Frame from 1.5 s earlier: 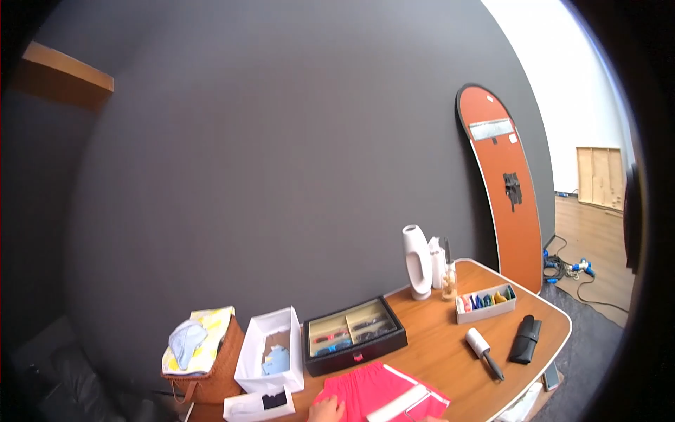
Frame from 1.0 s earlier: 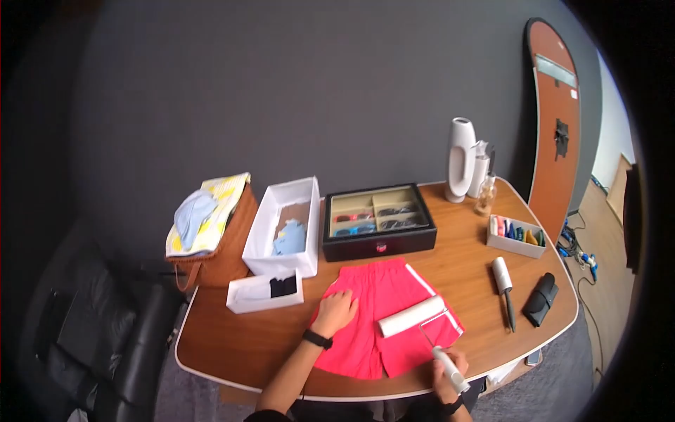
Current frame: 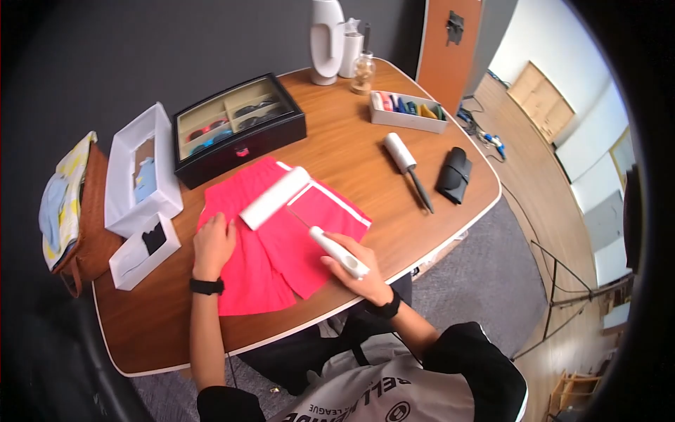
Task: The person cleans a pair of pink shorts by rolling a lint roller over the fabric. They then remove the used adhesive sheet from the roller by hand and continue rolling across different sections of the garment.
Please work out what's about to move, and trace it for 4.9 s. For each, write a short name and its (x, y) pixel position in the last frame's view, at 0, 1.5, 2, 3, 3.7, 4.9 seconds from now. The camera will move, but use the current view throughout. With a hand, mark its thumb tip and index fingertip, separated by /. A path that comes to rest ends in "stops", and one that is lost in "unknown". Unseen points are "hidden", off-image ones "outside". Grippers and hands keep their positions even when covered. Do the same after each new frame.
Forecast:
wide lint roller with white handle: (276, 199) (297, 220) (311, 240) (253, 163) stops
left hand: (233, 223)/(224, 226) (232, 223)/(222, 226) (233, 224)/(224, 227) (233, 222)/(223, 226) (233, 221)/(224, 228) (283, 243)/(266, 251)
right hand: (325, 260)/(327, 238) (377, 286)/(380, 274) (388, 316)/(397, 301) (329, 273)/(330, 266) (331, 274)/(331, 270) unknown

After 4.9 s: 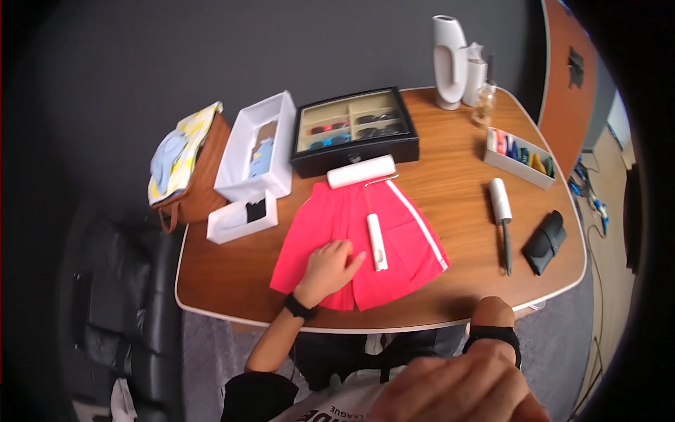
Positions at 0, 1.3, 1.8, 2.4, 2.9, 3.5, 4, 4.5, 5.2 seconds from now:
wide lint roller with white handle: (362, 172) (362, 172) (362, 173) (330, 168) (312, 225) (316, 206) stops
left hand: (363, 255)/(346, 256) (372, 251)/(350, 252) (395, 240)/(374, 234) (328, 246)/(321, 249) (306, 284)/(301, 288) (315, 266)/(307, 258) stops

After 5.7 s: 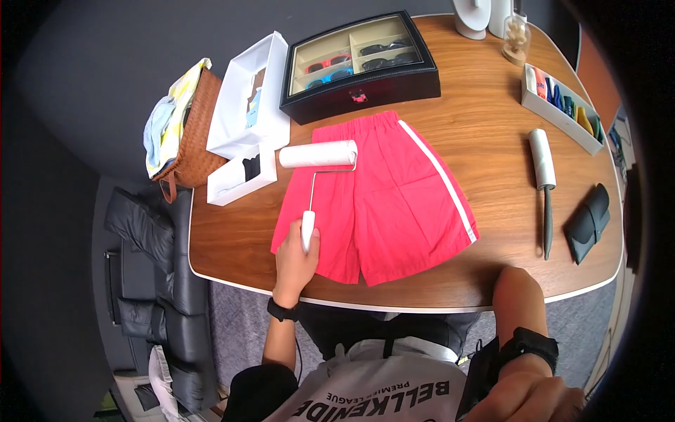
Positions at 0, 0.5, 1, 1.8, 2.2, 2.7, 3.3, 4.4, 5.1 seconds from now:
right hand: (513, 356)/(511, 382) (519, 367)/(521, 390) (504, 366)/(508, 386) (502, 348)/(511, 360) (502, 347)/(510, 357) (508, 348)/(515, 353) (515, 349)/(520, 352) (532, 352)/(533, 354) (530, 362)/(531, 364)

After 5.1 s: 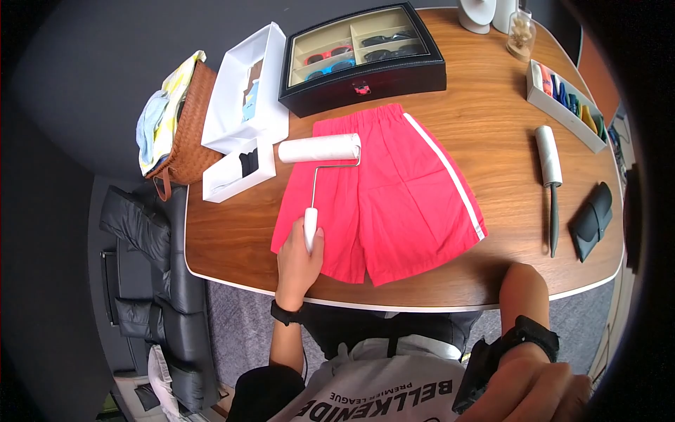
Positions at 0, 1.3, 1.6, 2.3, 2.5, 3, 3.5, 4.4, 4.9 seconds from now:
wide lint roller with white handle: (319, 149) (319, 150) (319, 150) (319, 150) (318, 150) (319, 150) (316, 151) (454, 222) (437, 167)
left hand: (320, 231)/(309, 220) (320, 233)/(309, 219) (320, 232)/(309, 219) (321, 232)/(310, 219) (321, 233)/(310, 219) (321, 233)/(310, 219) (315, 233)/(307, 221) (366, 305)/(362, 285) (357, 283)/(346, 258)
right hand: (544, 363)/(544, 364) (546, 361)/(548, 361) (546, 359)/(548, 359) (542, 359)/(545, 358) (542, 358)/(544, 359) (450, 360)/(467, 340) outside/(358, 384) (428, 295)/(416, 287) (443, 257)/(442, 239)

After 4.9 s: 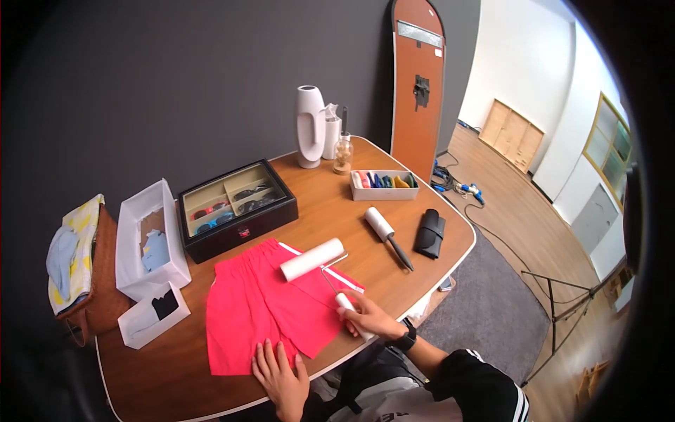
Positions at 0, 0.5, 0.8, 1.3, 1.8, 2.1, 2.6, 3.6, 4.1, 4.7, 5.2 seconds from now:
wide lint roller with white handle: (312, 261) (318, 268) (296, 243) (300, 244) (303, 246) (306, 249) (304, 245) (310, 251) (322, 263) (325, 267) (333, 273)
right hand: (342, 307)/(335, 301) (369, 328)/(365, 315) (348, 299)/(346, 289) (355, 292)/(355, 284) (356, 293)/(356, 282) (366, 295)/(363, 287) (362, 294)/(360, 285) (354, 296)/(353, 284) (372, 296)/(365, 289) (367, 297)/(360, 288) (350, 305)/(347, 298)

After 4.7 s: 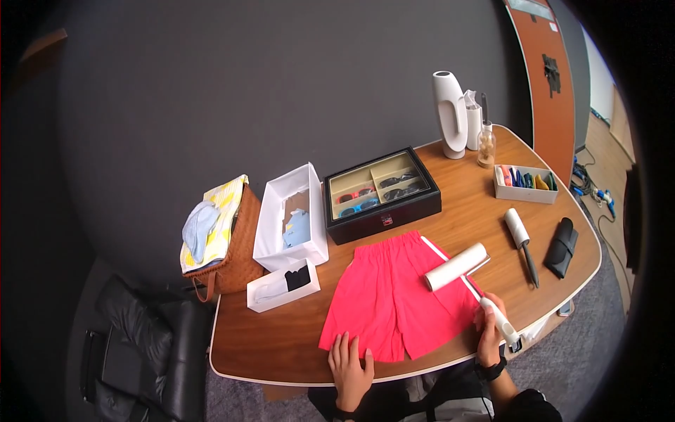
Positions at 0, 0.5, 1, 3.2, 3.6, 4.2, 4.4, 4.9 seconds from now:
right hand: (487, 307)/(483, 296) (469, 312)/(469, 305) (487, 311)/(482, 301) (483, 313)/(475, 300) (484, 312)/(476, 300) (481, 311)/(475, 301) stops

